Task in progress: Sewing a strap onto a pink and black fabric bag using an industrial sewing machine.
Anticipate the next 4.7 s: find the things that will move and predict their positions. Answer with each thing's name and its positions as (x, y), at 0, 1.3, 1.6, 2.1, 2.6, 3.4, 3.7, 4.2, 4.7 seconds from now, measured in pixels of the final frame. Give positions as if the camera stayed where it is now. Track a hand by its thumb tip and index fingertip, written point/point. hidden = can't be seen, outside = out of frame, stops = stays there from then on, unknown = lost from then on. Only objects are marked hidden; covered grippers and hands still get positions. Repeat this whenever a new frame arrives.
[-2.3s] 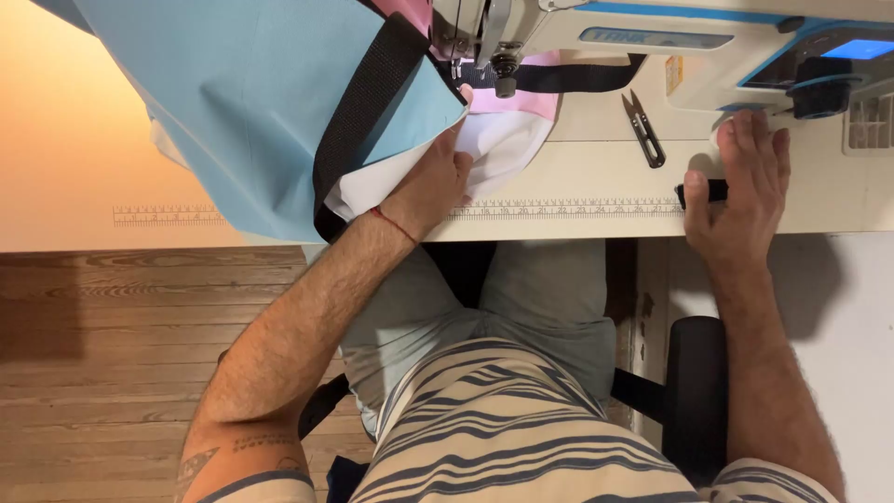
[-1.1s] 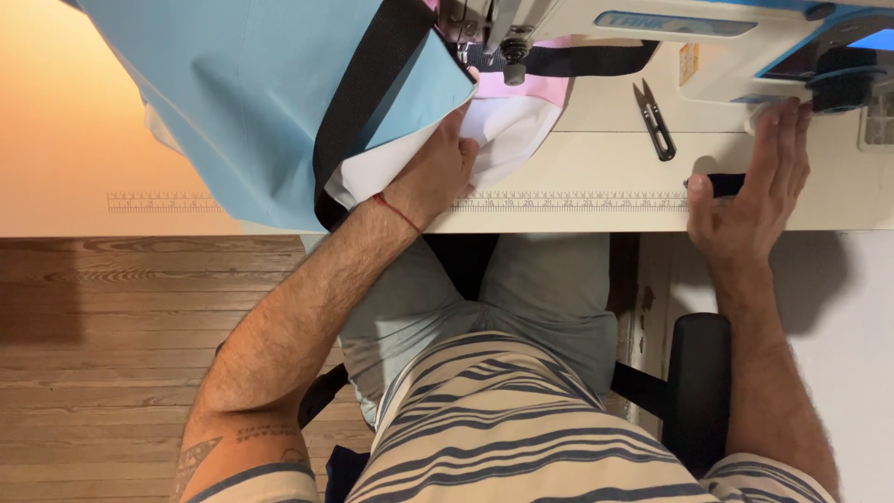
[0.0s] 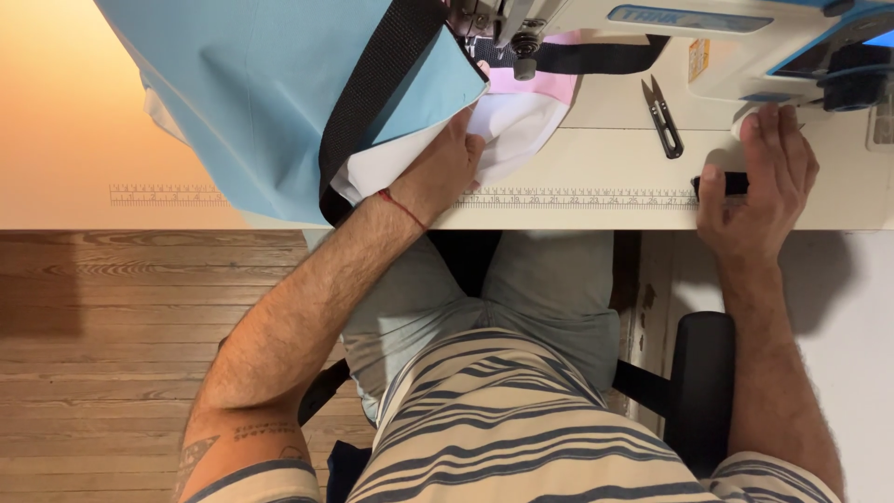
pink, blue and black fabric bag with straps: (342, 98) (340, 96) (340, 98) (344, 94) (359, 92) (396, 51) (405, 64) (418, 72) (395, 63)
sewing machine reverse lever: (751, 122) (753, 124) (754, 124) (781, 120) (740, 160) stops
left hand: (474, 139)/(471, 86) (473, 136)/(475, 64) (473, 138)/(481, 69) (478, 149)/(482, 75) (469, 160)/(486, 90) (449, 129)/(432, 84) (439, 165)/(436, 84) (432, 167)/(437, 77) (453, 159)/(446, 82)
right hand: (715, 165)/(744, 121) (723, 167)/(748, 121) (724, 166)/(748, 120) (723, 175)/(770, 120) (577, 131)/(568, 92) (525, 140)/(511, 118) (518, 156)/(490, 146) (506, 182)/(494, 169) (574, 47)/(570, 61)

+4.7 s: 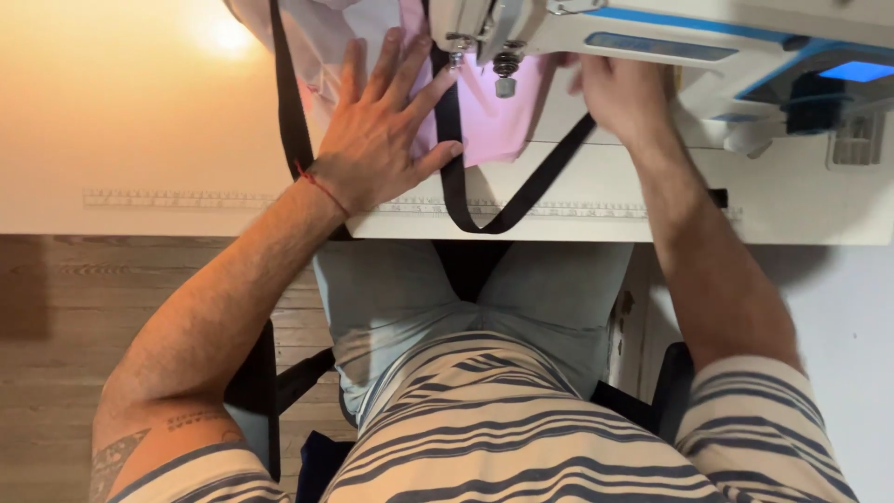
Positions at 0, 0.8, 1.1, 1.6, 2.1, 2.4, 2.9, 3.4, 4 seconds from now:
pink, blue and black fabric bag with straps: (398, 49) (363, 48) (365, 52) (381, 65) (403, 55) (408, 39) (407, 36) (406, 28) (408, 22)
left hand: (457, 148)/(449, 69) (449, 162)/(421, 76) (448, 161)/(421, 76) (444, 161)/(435, 79) (448, 157)/(454, 83) (454, 162)/(460, 86) (453, 182)/(444, 80) (451, 187)/(441, 57) (451, 152)/(442, 48)
right hand: (577, 36)/(574, 50) outside (554, 57)/(559, 57) outside (579, 113)/(614, 76) (462, 177)/(471, 147) (466, 219)/(464, 152) (455, 229)/(458, 160) (469, 225)/(465, 173)

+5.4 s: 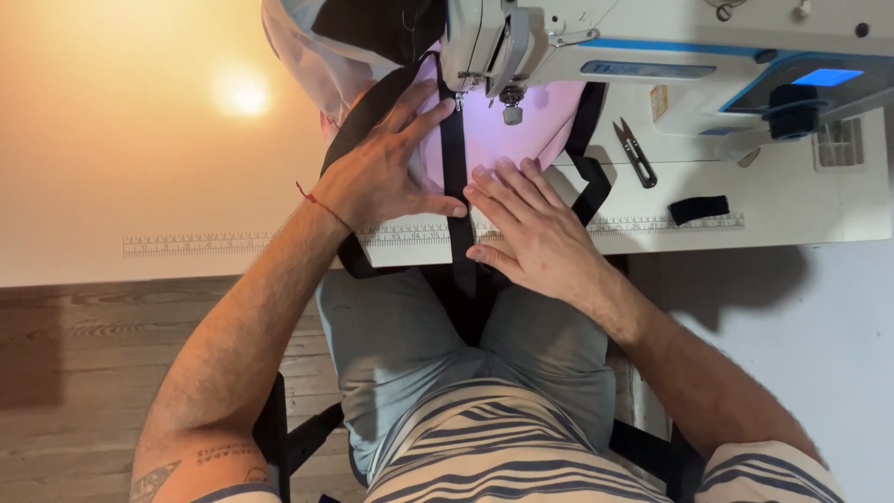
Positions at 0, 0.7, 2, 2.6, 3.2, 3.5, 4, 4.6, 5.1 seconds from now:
pink, blue and black fabric bag with straps: (412, 81) (433, 83) (425, 70) (423, 84) (435, 86) (443, 86) stops
sewing machine reverse lever: (740, 145) (740, 145) (750, 138) (752, 169) stops
left hand: (461, 221)/(446, 103) (473, 215)/(464, 95) (472, 218)/(462, 92) (468, 220)/(459, 91) (470, 216)/(460, 88) (469, 231)/(470, 159) (463, 238)/(466, 161) (464, 227)/(464, 158) (462, 221)/(462, 153)
right hand: (469, 255)/(472, 189) (500, 241)/(509, 180) (688, 166)/(730, 128) (482, 262)/(488, 185) (474, 262)/(480, 183) (477, 259)/(486, 179) (477, 254)/(484, 171) (472, 232)/(485, 150) (471, 225)/(485, 144)

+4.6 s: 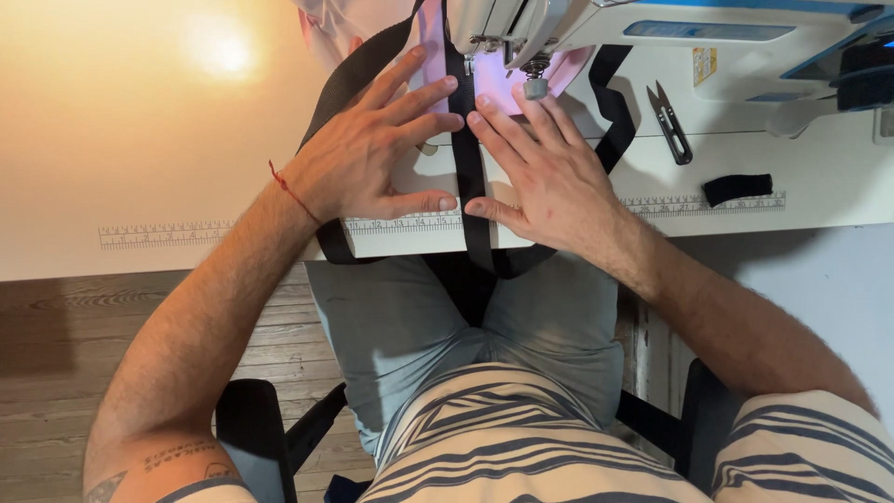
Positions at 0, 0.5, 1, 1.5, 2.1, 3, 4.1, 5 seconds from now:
pink, blue and black fabric bag with straps: (426, 35) (424, 40) (423, 45) (400, 37) (405, 44) (405, 42) (361, 31) (276, 90)
sewing machine reverse lever: (792, 119) (792, 119) (792, 119) (772, 127) (751, 135) (783, 117) (813, 149) (813, 149)
left hand: (454, 204)/(453, 125) (452, 197)/(451, 120) (450, 189)/(444, 115) (437, 180)/(423, 106) (441, 174)/(425, 105) (443, 182)/(427, 109) (431, 161)/(409, 83) (477, 194)/(439, 133)
right hand: (466, 209)/(475, 115) (464, 200)/(475, 108) (460, 200)/(473, 103) (701, 141)/(723, 115) (721, 180)/(738, 140) (708, 176)/(774, 114) (572, 262)/(581, 214) (495, 177)/(491, 128)

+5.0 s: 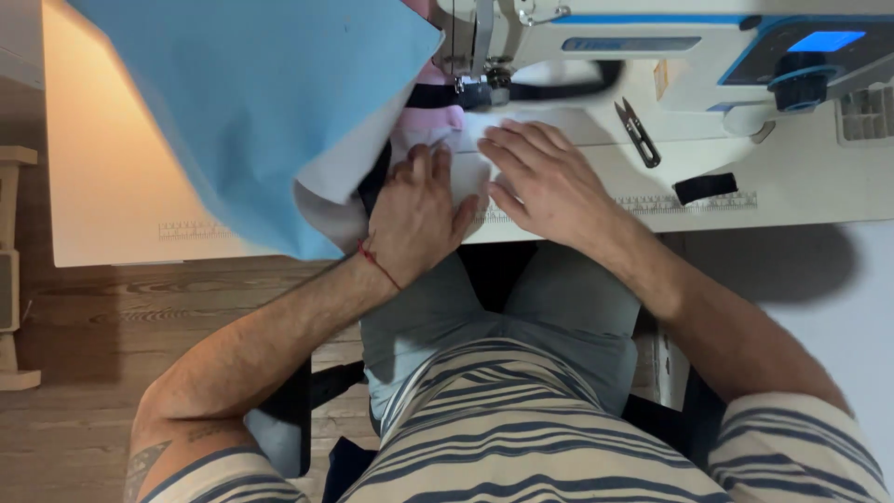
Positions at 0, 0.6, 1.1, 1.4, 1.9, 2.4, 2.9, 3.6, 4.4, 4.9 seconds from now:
pink, blue and black fabric bag with straps: (293, 112) (280, 135) (279, 138) (277, 128) (273, 103) (279, 112) (282, 118) (289, 120) stops
sewing machine reverse lever: (747, 120) (747, 120) (747, 120) (747, 120) (747, 120) (763, 148) (766, 147) (749, 155) (774, 144) (761, 158)
left hand: (475, 203)/(438, 148) (425, 189)/(440, 146) (457, 173)/(458, 120) (452, 167)/(462, 115) (454, 172)/(468, 116) (457, 178)/(474, 130) (461, 170)/(478, 121) (465, 169)/(481, 118) (466, 173)/(482, 124) (469, 167)/(486, 114)
right hand: (491, 187)/(486, 142) (465, 212)/(457, 151) (468, 178)/(474, 122) (472, 167)/(488, 98) (613, 159)/(637, 124) (700, 187)/(749, 148) (699, 192)/(757, 147) (704, 195)/(736, 164) (692, 189)/(763, 143) (695, 197)/(747, 157)

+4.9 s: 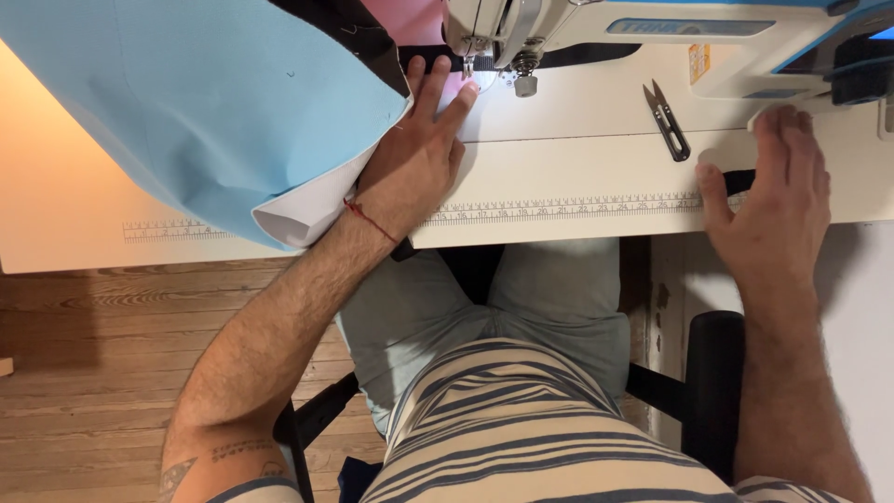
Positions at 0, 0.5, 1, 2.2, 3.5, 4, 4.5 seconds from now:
sewing machine reverse lever: (771, 120) (769, 115) (779, 116) (781, 119) (801, 94) (827, 80) (827, 80)
left hand: (456, 143)/(471, 84) (454, 147)/(471, 94) (454, 147)/(472, 90) (464, 159)/(481, 103) (465, 160)/(479, 106) (459, 165)/(476, 114) (455, 170)/(470, 121)
right hand: (703, 170)/(761, 124) (706, 169)/(759, 131) (698, 171)/(761, 124) (677, 188)/(752, 127) (700, 159)/(777, 103) (870, 120)/(880, 114) unknown

